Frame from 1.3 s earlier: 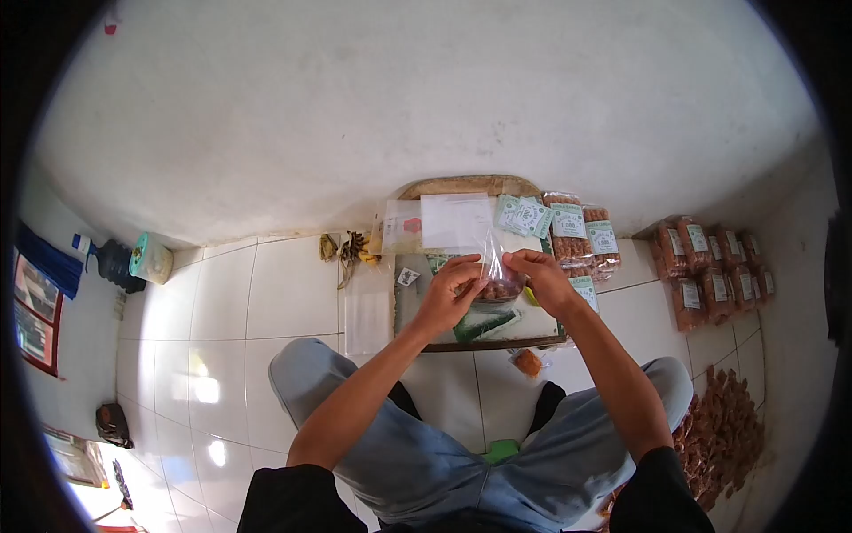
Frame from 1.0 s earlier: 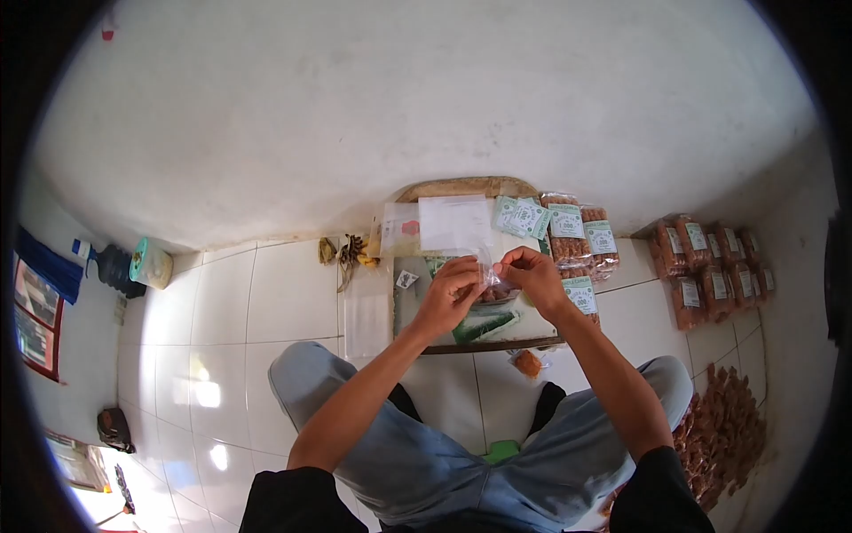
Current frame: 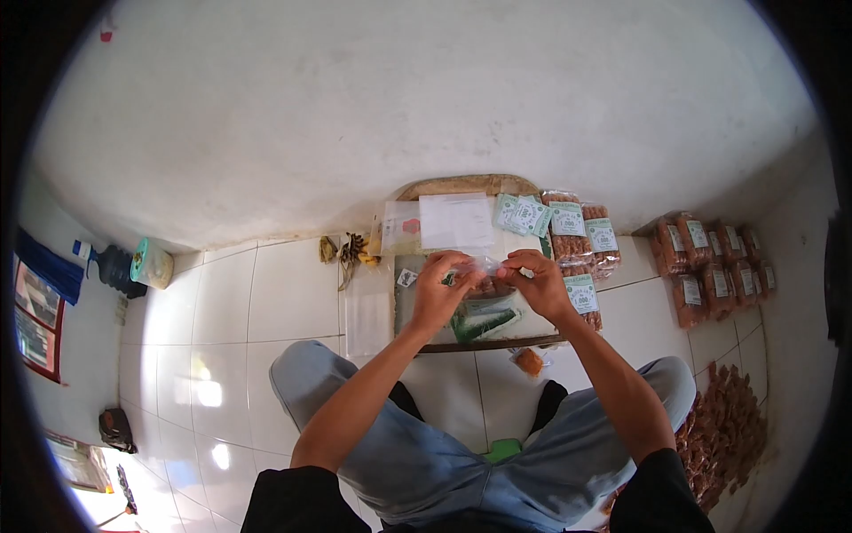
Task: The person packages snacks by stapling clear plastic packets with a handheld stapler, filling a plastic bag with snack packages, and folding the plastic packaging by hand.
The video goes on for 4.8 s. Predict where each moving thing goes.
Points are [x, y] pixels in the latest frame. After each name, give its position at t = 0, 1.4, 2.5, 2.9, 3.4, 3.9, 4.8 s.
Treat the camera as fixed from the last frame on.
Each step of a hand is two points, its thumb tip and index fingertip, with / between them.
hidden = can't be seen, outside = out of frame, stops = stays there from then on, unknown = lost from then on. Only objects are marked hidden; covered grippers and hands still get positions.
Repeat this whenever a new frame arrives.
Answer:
clear bag of brown snacks with green label: [489, 282] [495, 283] [506, 286] [503, 287] [505, 288] [512, 288] [503, 293]
left hand: [478, 275]/[468, 258] [483, 266]/[476, 262] [498, 279]/[490, 271] [495, 275]/[485, 269] [494, 276]/[486, 270] [503, 286]/[495, 276] [497, 290]/[496, 274]
right hand: [502, 275]/[504, 267] [492, 275]/[498, 263] [505, 258]/[511, 256] [502, 269]/[504, 256] [511, 279]/[506, 266] [504, 262]/[505, 258] [512, 287]/[511, 279]

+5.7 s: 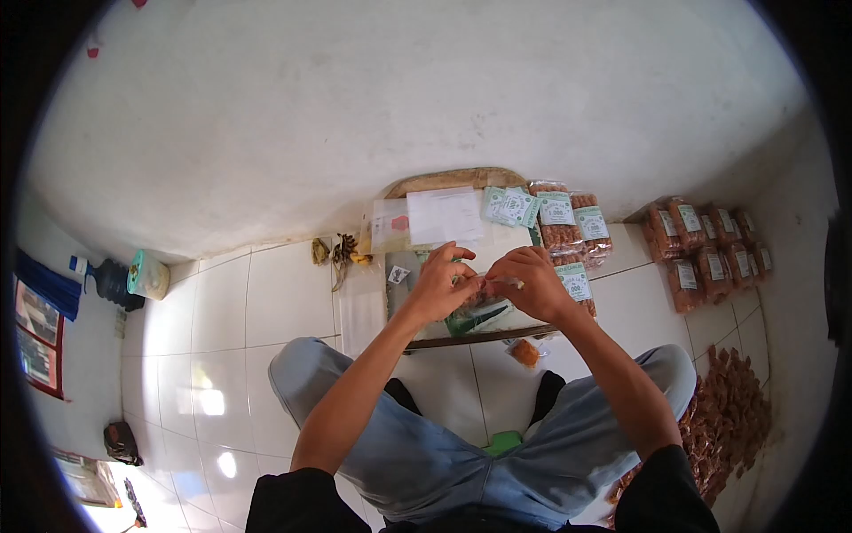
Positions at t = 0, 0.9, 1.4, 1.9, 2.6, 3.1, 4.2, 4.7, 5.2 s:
clear bag of brown snacks with green label: [485, 290] [491, 288] [487, 290] [473, 296] [481, 292] [487, 290] [491, 298] [495, 304] [490, 308]
left hand: [479, 284]/[474, 281] [484, 279]/[478, 275] [483, 278]/[476, 274] [481, 282]/[475, 283] [475, 286]/[471, 283] [476, 288]/[472, 279] [477, 298]/[473, 295] [480, 302]/[481, 299] [474, 308]/[478, 302]
right hand: [495, 289]/[492, 278] [495, 272]/[498, 274] [494, 270]/[495, 266] [494, 291]/[486, 282] [491, 287]/[491, 282] [490, 280]/[490, 277] [509, 298]/[512, 293] [510, 301]/[508, 292] [508, 304]/[507, 301]

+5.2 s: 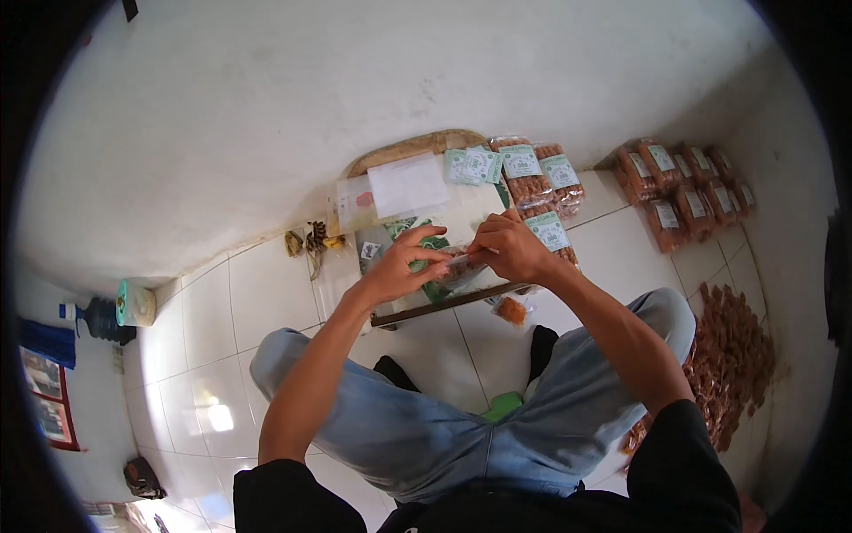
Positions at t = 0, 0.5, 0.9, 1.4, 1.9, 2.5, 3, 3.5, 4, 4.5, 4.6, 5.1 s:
clear bag of brown snacks with green label: [461, 265] [458, 269] [455, 259] [439, 240] [462, 252] [462, 257] stops
lime green stapler: [483, 225] [483, 225] [483, 225] [483, 225] [483, 225] [483, 225] [487, 226] [512, 221] [490, 323] [485, 312] stops
left hand: [444, 267]/[448, 261] [444, 262]/[447, 258] [439, 248]/[443, 243] [435, 243]/[420, 231] [456, 290]/[453, 292] [464, 305]/[450, 302] stops
right hand: [478, 258]/[477, 255] [472, 264]/[466, 254] [458, 249]/[462, 245] [463, 246]/[451, 241] [489, 295]/[480, 290] [486, 307]/[479, 301] [496, 233]/[503, 215] [513, 226]/[520, 225] [503, 314]/[489, 322] [495, 303]/[487, 307] stops

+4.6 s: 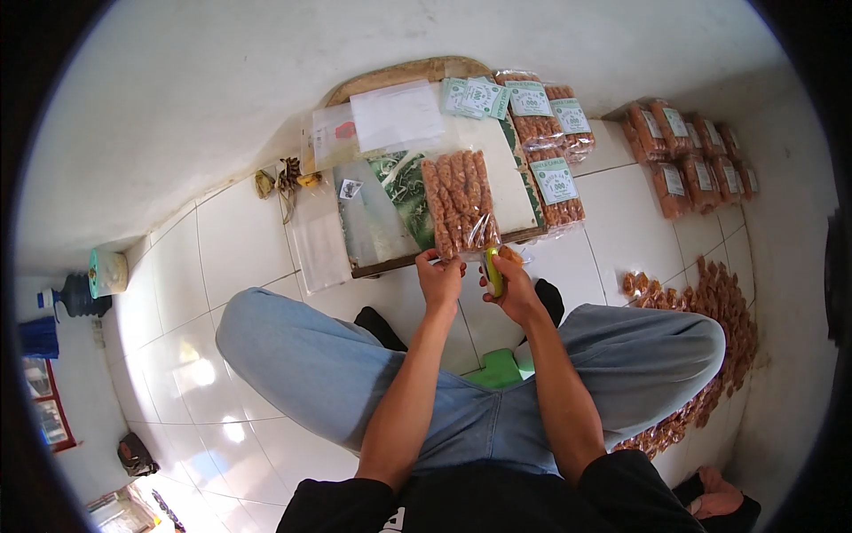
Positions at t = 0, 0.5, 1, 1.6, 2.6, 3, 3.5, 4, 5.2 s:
clear bag of brown snacks with green label: [459, 204] [456, 202] [457, 202] [458, 201] [456, 201] [453, 197] [449, 195] [440, 220] [504, 210]
lime green stapler: [491, 270] [492, 267] [496, 284] [479, 274] [474, 270] [467, 263] [513, 224] [504, 210] [504, 210]
left hand: [458, 255]/[439, 251] [458, 254]/[439, 250] [460, 253]/[442, 250] [461, 252]/[443, 250] [458, 255]/[437, 249] [457, 251]/[438, 246] [454, 247]/[437, 241] [429, 264]/[381, 247] [449, 122]/[466, 158]
right hand: [497, 256]/[487, 258] [491, 253]/[483, 259] [500, 270]/[488, 272] [477, 259]/[468, 263] [471, 253]/[464, 262] [469, 248]/[463, 259] [511, 226]/[531, 210] [483, 231]/[485, 195] [564, 229]/[555, 208]

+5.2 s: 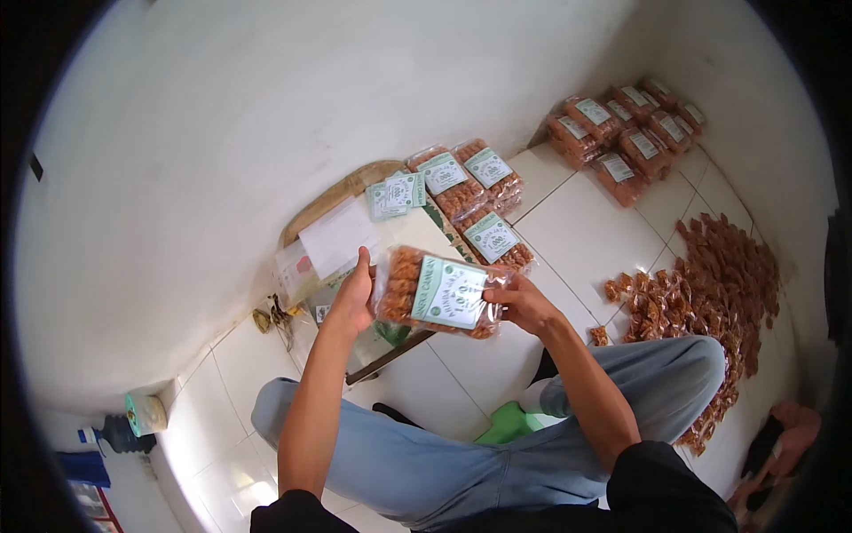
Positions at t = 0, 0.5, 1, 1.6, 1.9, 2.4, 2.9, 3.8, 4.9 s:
clear bag of brown snacks with green label: [441, 292] [550, 213] [533, 238] stops
empty clear plastic bag: hidden hidden hidden hidden hidden [387, 210] [308, 264] [369, 315] [368, 357]
left hand: [358, 244]/[391, 263] [367, 277]/[360, 271] [348, 286]/[339, 275] [350, 297]/[334, 280] [364, 329]/[348, 304] [331, 342]/[317, 320] [298, 303]/[253, 266] [345, 312]/[352, 308] [301, 353]/[312, 353]
right hand: [485, 292]/[480, 272] [573, 226]/[574, 219] [549, 255]/[560, 253] [555, 220]/[559, 228] [424, 203]/[431, 201] [390, 221]/[408, 209] [317, 238]/[304, 225] [432, 309]/[427, 311] [445, 334]/[442, 327]

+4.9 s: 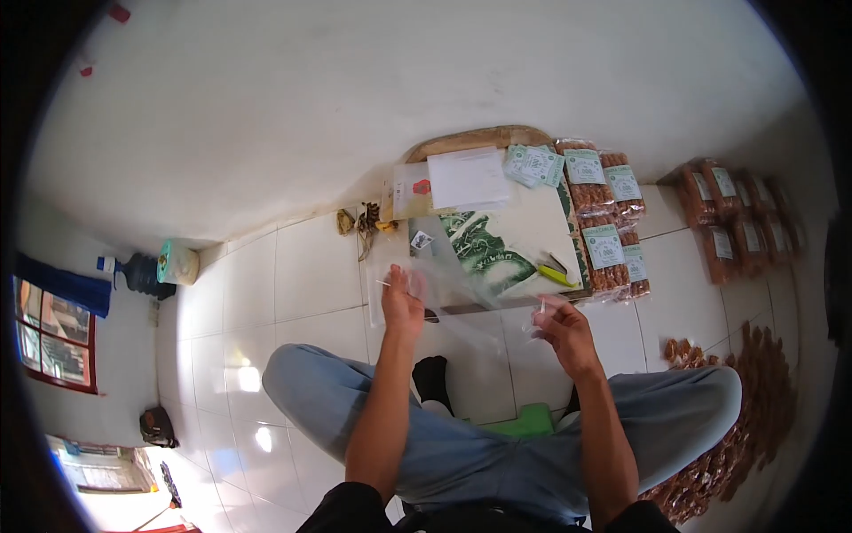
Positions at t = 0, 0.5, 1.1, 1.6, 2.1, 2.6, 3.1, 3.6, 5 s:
empty clear plastic bag: [459, 300] [482, 293] [478, 283] [474, 274] [498, 269] [535, 283] [538, 286] [515, 282] [493, 271]
left hand: [390, 267]/[399, 272] [527, 318]/[511, 292] [497, 297]/[497, 292] [513, 306]/[516, 294] [533, 327]/[538, 310] [552, 345]/[555, 327] [567, 362]/[570, 346] [460, 267]/[440, 257] [383, 227]/[399, 254]
right hand: [546, 311]/[544, 303] [544, 293]/[549, 296] [546, 289]/[551, 274] [527, 316]/[518, 306] [538, 287]/[522, 285] [537, 273]/[522, 272] [545, 271]/[523, 258] [544, 271]/[515, 258] [565, 276]/[555, 264]

